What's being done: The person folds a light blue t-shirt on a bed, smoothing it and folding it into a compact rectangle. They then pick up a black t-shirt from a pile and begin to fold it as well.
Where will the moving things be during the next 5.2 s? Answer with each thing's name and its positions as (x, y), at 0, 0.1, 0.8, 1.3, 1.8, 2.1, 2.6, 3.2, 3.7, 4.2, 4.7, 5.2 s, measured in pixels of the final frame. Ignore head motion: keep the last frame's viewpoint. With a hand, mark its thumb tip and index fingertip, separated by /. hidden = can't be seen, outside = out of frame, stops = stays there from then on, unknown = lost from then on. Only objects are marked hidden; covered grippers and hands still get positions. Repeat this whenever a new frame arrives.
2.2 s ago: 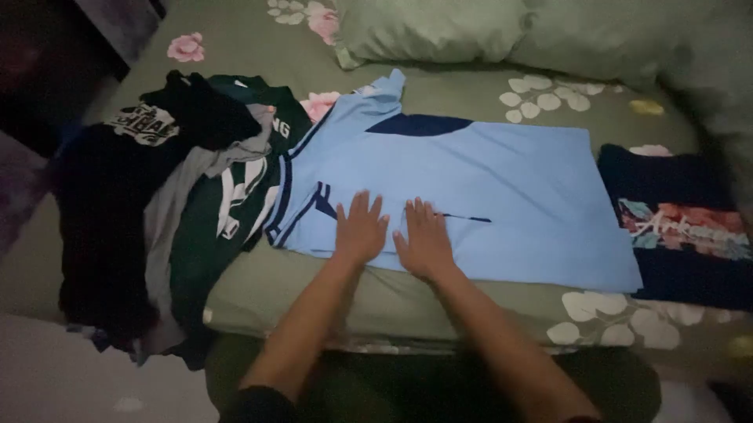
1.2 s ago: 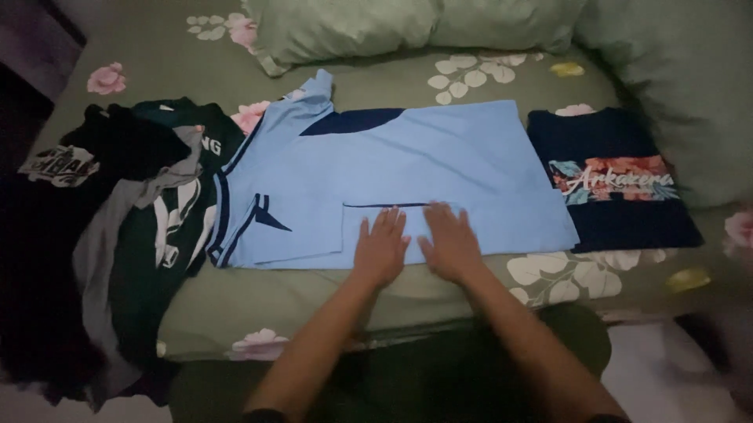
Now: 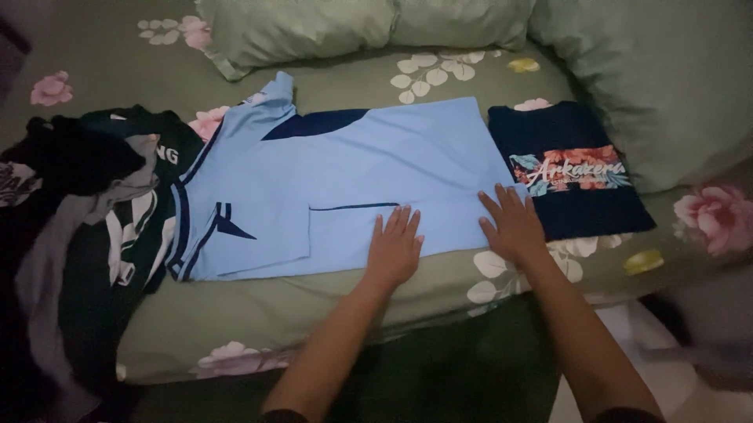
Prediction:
light blue t-shirt: (355, 188) (355, 188) (355, 188) (355, 188) (355, 188) (355, 188) (355, 190) (347, 205) stops
left hand: (421, 235)/(418, 215) (422, 236)/(418, 215) (438, 244)/(430, 214) (292, 260)/(274, 234) (228, 285)/(225, 254) (217, 276)/(227, 251) (215, 280)/(224, 253) (222, 325)/(222, 289) (341, 285)/(351, 255) (371, 286)/(382, 256) (398, 281)/(410, 252) (429, 269)/(439, 242)
right hand: (481, 217)/(481, 195) (482, 217)/(484, 195) (457, 226)/(464, 202) (398, 239)/(398, 210) (306, 276)/(284, 247) (303, 269)/(283, 251) (295, 265)/(280, 252) (310, 298)/(280, 279) (392, 261)/(375, 234) (438, 259)/(432, 246) (476, 253)/(465, 223) (510, 233)/(497, 212)

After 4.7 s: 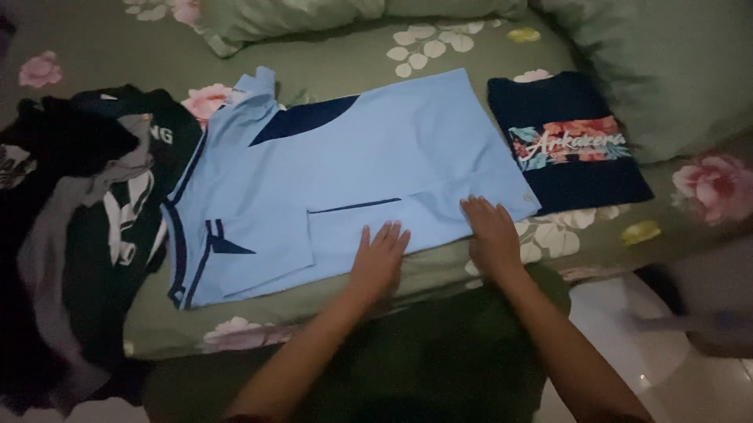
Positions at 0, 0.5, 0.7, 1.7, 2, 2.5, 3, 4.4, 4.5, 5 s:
left hand: (397, 261)/(408, 233) (428, 249)/(437, 223) (440, 245)/(439, 221) (423, 205)/(421, 193) (411, 203)/(412, 186) (323, 189)/(326, 173) (246, 181)/(230, 164) (229, 125)/(220, 114) (232, 131)/(220, 111) (227, 150)/(223, 144)
right hand: (474, 233)/(464, 203) (509, 213)/(496, 191) (509, 222)/(497, 190) (480, 183)/(481, 165) (462, 191)/(466, 170) (360, 195)/(358, 171) (265, 193)/(267, 174) (274, 115)/(270, 105) (272, 119)/(264, 105) (286, 142)/(276, 122)

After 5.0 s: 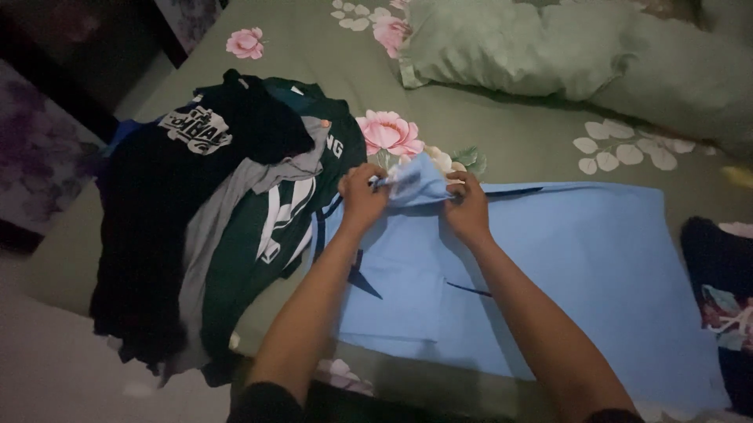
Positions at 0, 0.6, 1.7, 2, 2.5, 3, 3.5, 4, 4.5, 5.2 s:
light blue t-shirt: (500, 273) (498, 284) (495, 293) (492, 297) (493, 294) (494, 293) (493, 294) (496, 295) (499, 300) (502, 299)
left hand: (388, 185)/(386, 177) (372, 265)/(386, 238) (355, 224)/(353, 222) (343, 227)/(341, 222) (351, 225)/(346, 204) (388, 217)/(376, 199) (456, 263)/(455, 244) (443, 240)/(448, 238) (433, 243)/(432, 238) (482, 261)/(482, 254)
right hand: (448, 199)/(447, 177) (429, 257)/(422, 243) (393, 279)/(393, 268) (379, 275)/(380, 276) (374, 246)/(376, 215) (398, 230)/(401, 203) (496, 245)/(491, 230) (508, 235)/(509, 221) (565, 247)/(567, 230) (622, 268)/(623, 261)

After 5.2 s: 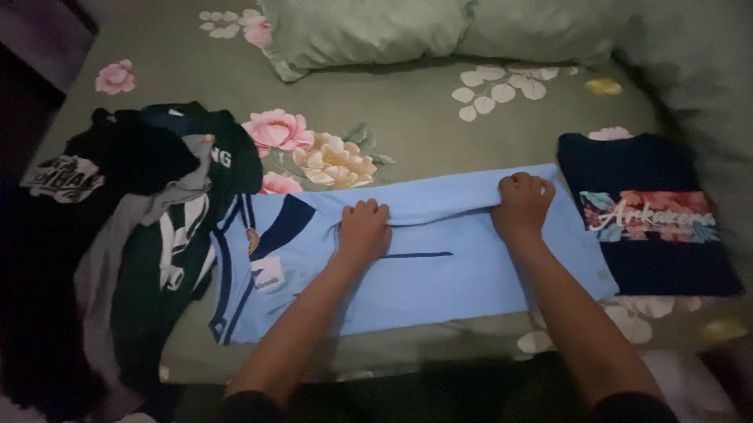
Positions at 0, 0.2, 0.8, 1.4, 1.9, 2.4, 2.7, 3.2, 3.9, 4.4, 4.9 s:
left hand: (384, 226)/(383, 220) (420, 220)/(419, 214) (427, 227)/(432, 214) (453, 240)/(453, 235) (472, 218)/(472, 202) (480, 225)/(470, 199) (480, 221)/(468, 196) (430, 222)/(421, 201) (333, 249)/(326, 241) (277, 258)/(265, 253) (259, 259)/(255, 258)
right hand: (509, 196)/(507, 190) (510, 203)/(505, 198) (552, 206)/(550, 194) (568, 223)/(569, 218) (481, 204)/(478, 183) (528, 193)/(525, 178) (514, 194)/(515, 170) (460, 213)/(466, 189) (368, 243)/(365, 231) (318, 258)/(339, 257) (329, 258)/(331, 243)

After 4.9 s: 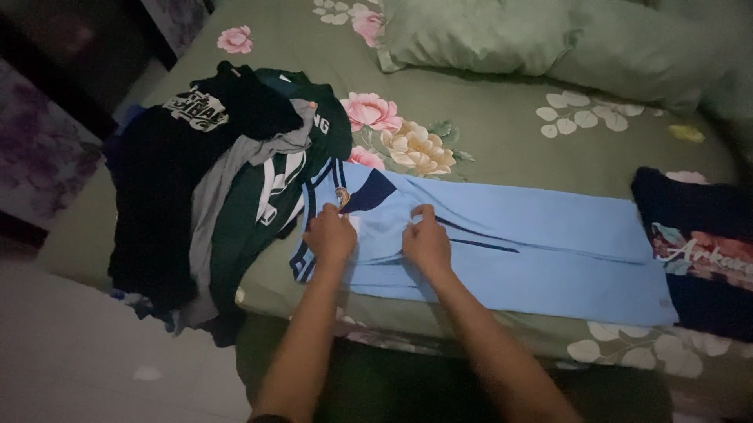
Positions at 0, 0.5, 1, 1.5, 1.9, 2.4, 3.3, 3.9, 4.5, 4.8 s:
left hand: (344, 216)/(338, 215) (329, 221)/(317, 209) (373, 222)/(359, 201) (363, 193)/(352, 179) (360, 196)/(342, 175) (367, 205)/(363, 188) (365, 207)/(362, 190) (367, 208)/(362, 190) stops
right hand: (411, 227)/(413, 215) (400, 249)/(392, 245) (397, 230)/(400, 212) (373, 205)/(381, 184) (363, 207)/(382, 183) (379, 215)/(392, 189) stops

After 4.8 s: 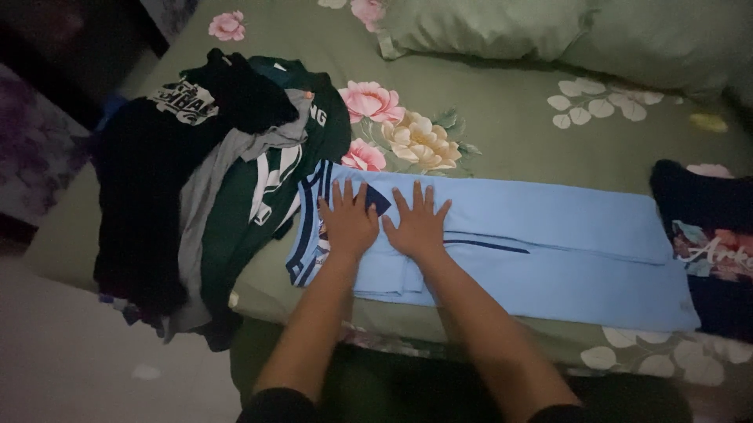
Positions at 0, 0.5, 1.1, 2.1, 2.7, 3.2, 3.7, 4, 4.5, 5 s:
left hand: (373, 204)/(363, 184) (372, 199)/(358, 174) (384, 202)/(376, 176) (477, 215)/(461, 190) (479, 218)/(462, 192) (478, 219)/(461, 193) (479, 218)/(461, 193) (479, 220)/(461, 193) (478, 219)/(461, 193) (497, 216)/(483, 188)
right hand: (383, 214)/(395, 189) (385, 215)/(398, 191) (382, 215)/(397, 191) (485, 209)/(498, 186) (522, 217)/(538, 195) (520, 218)/(536, 196) (521, 216)/(536, 196) (520, 217)/(536, 197) (521, 218)/(536, 197) (525, 214)/(536, 193)

